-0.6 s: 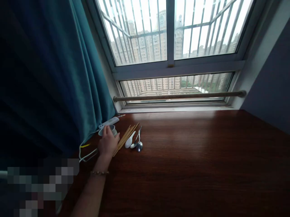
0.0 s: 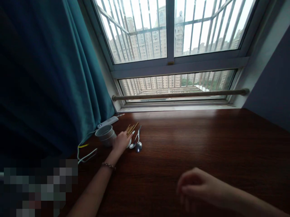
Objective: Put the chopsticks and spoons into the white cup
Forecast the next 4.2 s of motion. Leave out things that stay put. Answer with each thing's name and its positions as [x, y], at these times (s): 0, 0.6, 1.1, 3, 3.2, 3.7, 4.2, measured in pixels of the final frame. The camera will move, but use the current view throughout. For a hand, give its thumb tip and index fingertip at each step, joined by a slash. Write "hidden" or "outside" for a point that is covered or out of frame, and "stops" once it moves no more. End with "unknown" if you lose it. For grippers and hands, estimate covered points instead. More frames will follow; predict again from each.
white cup: [106, 136] [106, 136] [106, 136] [124, 127] [159, 129] [208, 129] [206, 132]
white ceramic spoon: [130, 143] [140, 145] [176, 149] stops
large metal spoon: [139, 143] [144, 143] [184, 155] [188, 157] stops
small metal spoon: [134, 143] [143, 139] [179, 151] [182, 153] stops
bunch of wooden chopsticks: [130, 131] [130, 131] [130, 131] [130, 131] [130, 131] [166, 154] [166, 154]
left hand: [132, 134]/[128, 136] [144, 137]/[141, 141] [176, 143]/[174, 145] [129, 129]/[127, 133] [157, 132]/[155, 136] [171, 143]/[166, 139] [167, 146]/[163, 146]

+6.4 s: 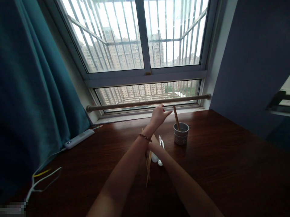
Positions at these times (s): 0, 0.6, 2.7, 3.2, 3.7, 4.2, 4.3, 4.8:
large metal spoon: [163, 146] [163, 146] [163, 146] [163, 146] [163, 146] [168, 164] [168, 163] [167, 152]
bunch of wooden chopsticks: [149, 168] [150, 156] [180, 116] stops
pair of wooden chopsticks: [146, 154] [192, 102] hidden hidden hidden hidden hidden hidden
left hand: [171, 112]/[166, 108] [153, 141]/[149, 144] [182, 115]/[178, 117] [177, 133]/[176, 133] [157, 139]/[157, 140] [153, 151]/[151, 154] stops
right hand: [142, 136]/[145, 137] [188, 107]/[191, 104] unknown

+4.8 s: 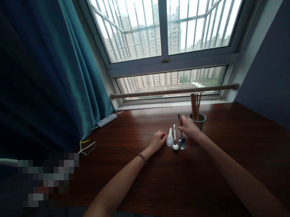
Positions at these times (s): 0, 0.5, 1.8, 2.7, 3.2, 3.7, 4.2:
white ceramic spoon: [169, 139] [169, 139] [169, 139] [171, 125] [174, 99] [178, 95] [177, 107]
large metal spoon: [182, 139] [201, 110] [190, 113] hidden hidden hidden hidden
small metal spoon: [175, 142] [175, 142] [178, 132] [191, 109] hidden hidden hidden
left hand: [167, 136]/[166, 139] [167, 135]/[166, 137] [167, 135]/[166, 137] [171, 123]/[170, 123] [167, 93]/[166, 95] [172, 90]/[173, 92] [177, 98]/[177, 98]
right hand: [180, 128]/[181, 124] [199, 105]/[202, 102] [176, 129]/[179, 132] [192, 115]/[193, 117] [185, 118]/[186, 120] [159, 152]/[162, 151] [158, 152]/[161, 151]

